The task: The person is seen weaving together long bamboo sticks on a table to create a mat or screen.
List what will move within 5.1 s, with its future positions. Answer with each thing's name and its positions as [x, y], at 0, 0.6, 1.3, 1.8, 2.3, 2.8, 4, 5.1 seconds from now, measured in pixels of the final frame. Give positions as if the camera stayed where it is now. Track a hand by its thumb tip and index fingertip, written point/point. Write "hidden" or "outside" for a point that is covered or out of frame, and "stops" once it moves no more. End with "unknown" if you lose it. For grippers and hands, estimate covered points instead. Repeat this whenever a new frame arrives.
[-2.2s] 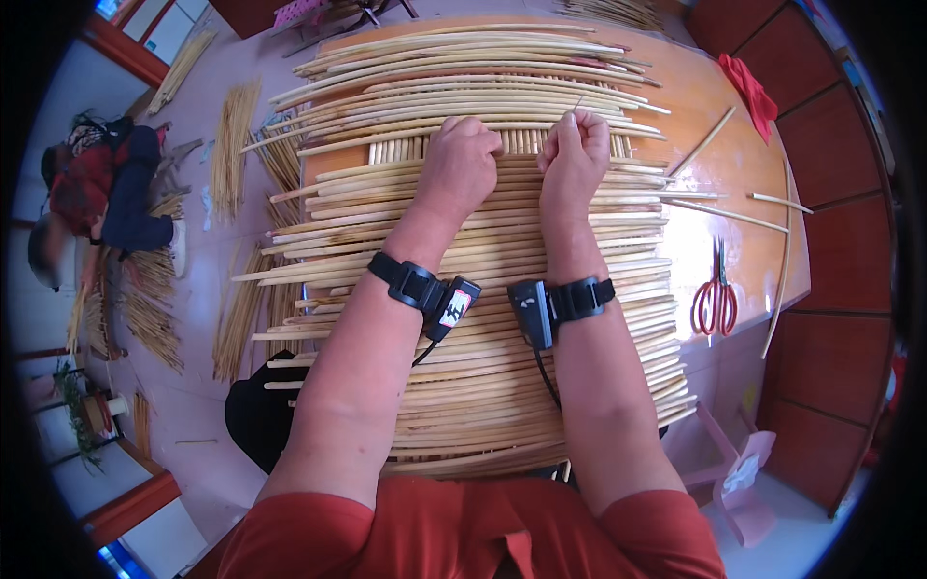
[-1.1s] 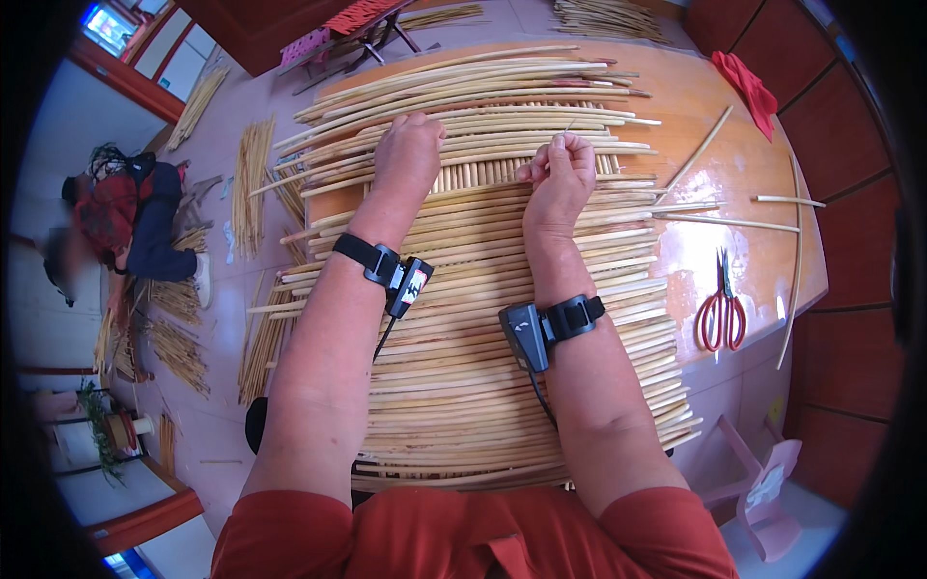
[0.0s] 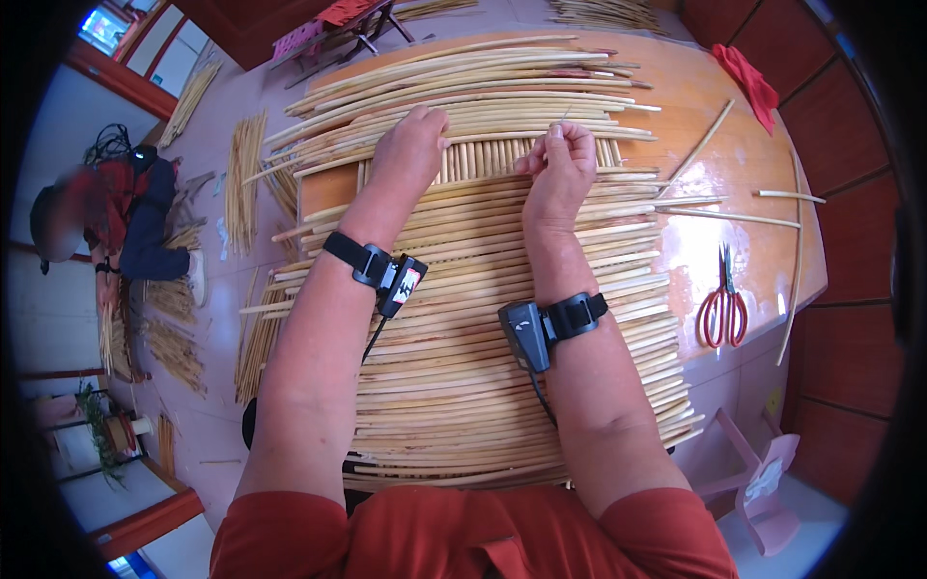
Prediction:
long bamboo stick: [452, 139] [478, 142] [481, 167] [477, 171] [492, 172] [486, 173] stops
left hand: [451, 139]/[448, 129] [464, 140]/[463, 130] [443, 172]/[457, 163] [458, 174]/[473, 165] [478, 177]/[482, 166] [487, 176]/[490, 170] [474, 168]/[474, 165] [485, 164]/[486, 164]
right hand: [559, 126]/[559, 130] [571, 129]/[572, 130] [495, 142]/[498, 140] [563, 125]/[561, 126] [550, 123]/[550, 123] [549, 133]/[550, 132] [509, 136]/[513, 137] [524, 188]/[525, 193]

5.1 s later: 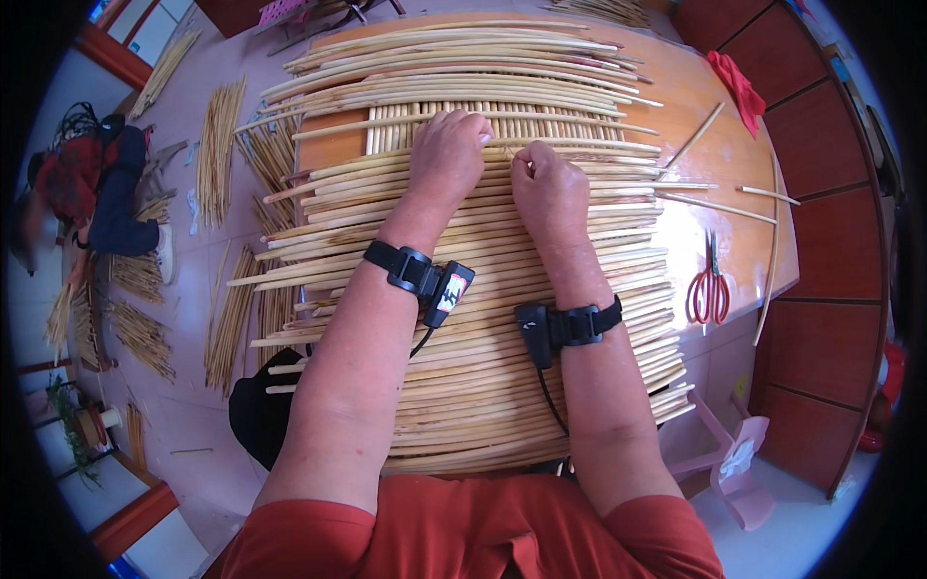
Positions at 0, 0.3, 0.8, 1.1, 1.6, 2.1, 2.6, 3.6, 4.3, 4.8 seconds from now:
left hand: [482, 134]/[483, 135] [482, 135]/[482, 135] [484, 135]/[483, 136] [485, 121]/[488, 116] [455, 147]/[466, 146] [154, 283]/[160, 262] [275, 372]/[269, 361] [311, 379]/[294, 373] [285, 365]/[285, 367] [282, 367]/[280, 368]
right hand: [523, 159]/[524, 164] [524, 159]/[524, 163] [525, 158]/[526, 164] [542, 147]/[542, 150] [549, 140]/[552, 138] [581, 124]/[586, 118] [635, 119]/[635, 111] stops

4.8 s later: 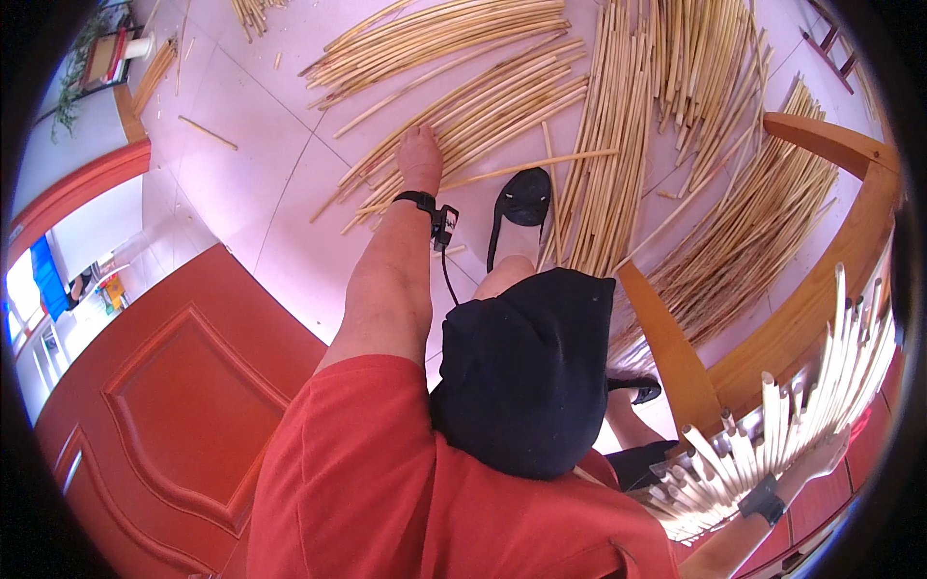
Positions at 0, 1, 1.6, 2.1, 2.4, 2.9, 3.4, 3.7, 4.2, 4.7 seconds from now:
small bunch of bamboo sticks: hidden [422, 117] [429, 106] [418, 87] [382, 98] [413, 83] [410, 70] [424, 99] [425, 90] [427, 119]
left hand: [436, 137]/[430, 134] [424, 125]/[418, 122] [428, 118]/[431, 109] [419, 91]/[424, 72] [383, 94]/[384, 88] [414, 85]/[419, 76] [411, 69]/[414, 62] [427, 99]/[427, 97] [425, 89]/[426, 86] [438, 115]/[433, 110]

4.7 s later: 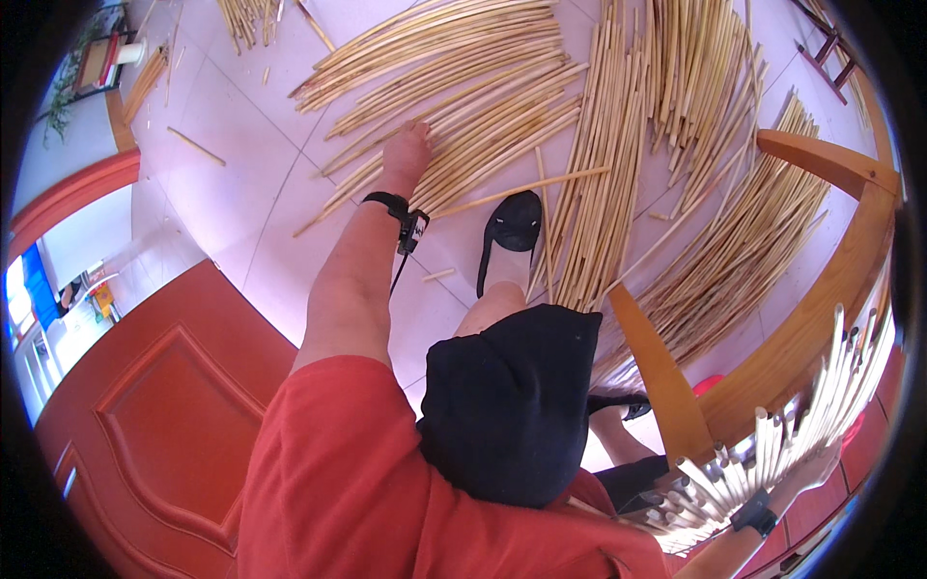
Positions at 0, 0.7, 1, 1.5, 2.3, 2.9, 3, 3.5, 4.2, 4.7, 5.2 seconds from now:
small bunch of bamboo sticks: [417, 139] [388, 172] [415, 179] [432, 172] [391, 179] [449, 203] [449, 204] [380, 206] hidden [858, 353] [855, 372]
left hand: [429, 136]/[424, 130] [397, 170]/[390, 172] [429, 174]/[418, 184] [443, 170]/[434, 166] [407, 171]/[397, 173] [457, 205]/[449, 197] [455, 204]/[447, 196] [396, 227]/[414, 196] unknown
right hand: [838, 445]/[839, 436] [839, 444]/[841, 435] [838, 444]/[840, 437] [838, 446]/[840, 437] [838, 444]/[840, 436] [837, 444]/[839, 438] [837, 444]/[839, 438] [830, 411]/[839, 399] [835, 431]/[833, 431] [831, 421]/[831, 416] [832, 424]/[831, 419]

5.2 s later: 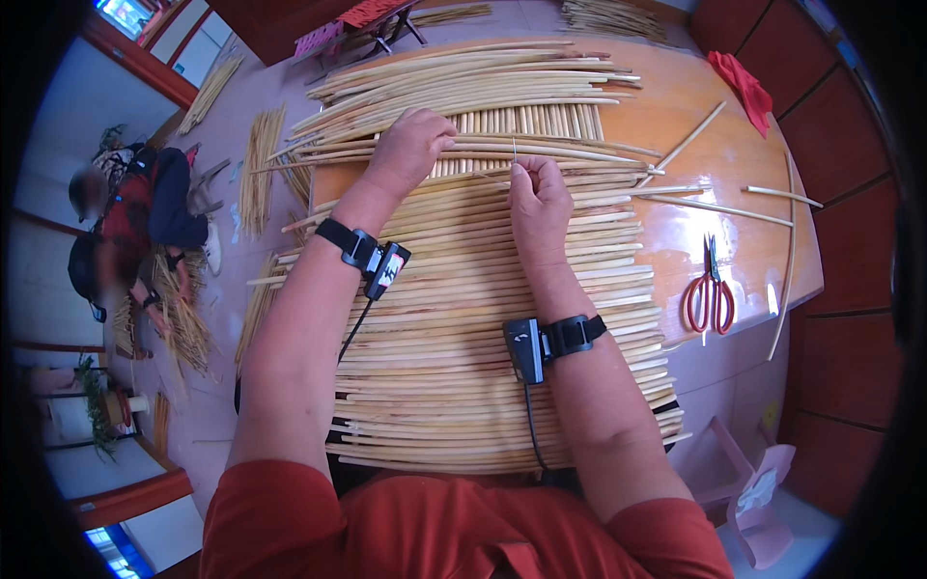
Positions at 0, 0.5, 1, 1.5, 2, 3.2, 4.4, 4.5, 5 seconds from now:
thin brownish bamboo stick: hidden [472, 146] [458, 160] [465, 164] [456, 168] [438, 171] [441, 132] [439, 118] [446, 118]
left hand: [452, 145]/[451, 135] [480, 158]/[480, 146] [475, 158]/[476, 152] [463, 165]/[463, 158] [443, 167]/[450, 163] [468, 167]/[469, 165] [462, 122]/[465, 123] [462, 112]/[466, 111] [460, 130]/[461, 119]

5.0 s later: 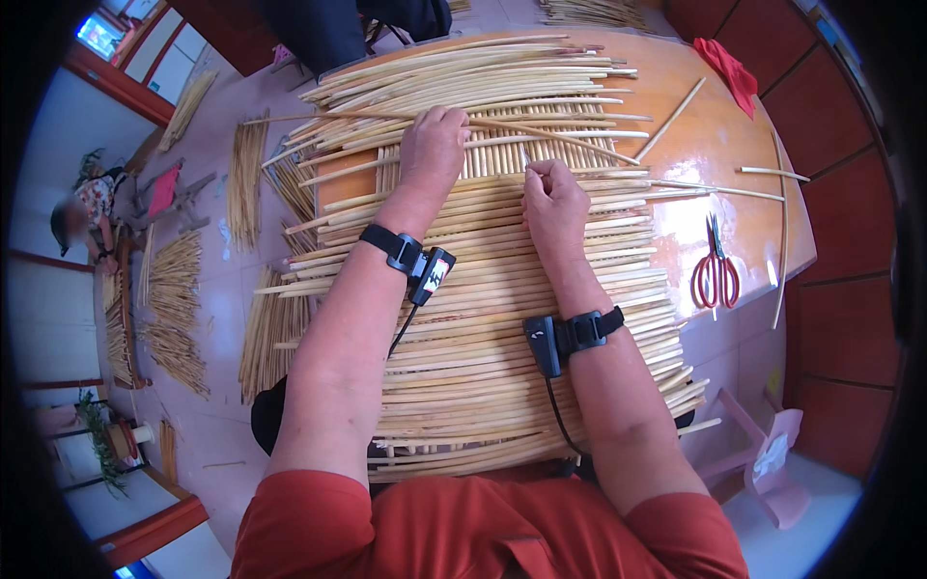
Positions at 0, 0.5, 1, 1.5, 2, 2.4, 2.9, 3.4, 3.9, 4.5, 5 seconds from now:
thin brownish bamboo stick: [449, 119] [421, 115] hidden hidden hidden hidden hidden hidden hidden hidden hidden
thick pale bamboo stick: [471, 143] [471, 143] [471, 143] [479, 164] stops
left hand: [464, 130]/[464, 119] [399, 111]/[406, 104] [458, 144]/[465, 135] [466, 166]/[473, 162] [472, 173]/[476, 162] [469, 170]/[472, 165] [474, 170]/[477, 166] [474, 167]/[481, 166] [475, 170]/[485, 163] [479, 164]/[486, 163] [483, 168]/[486, 163]
right hand: [529, 177]/[529, 174] [532, 175]/[533, 174] [534, 172]/[534, 170] [529, 173]/[529, 170] [527, 171]/[528, 169] [527, 170]/[528, 169] [521, 180]/[523, 180] [517, 183]/[519, 187] [519, 184]/[519, 186] [514, 176]/[516, 182] [516, 160]/[522, 165]

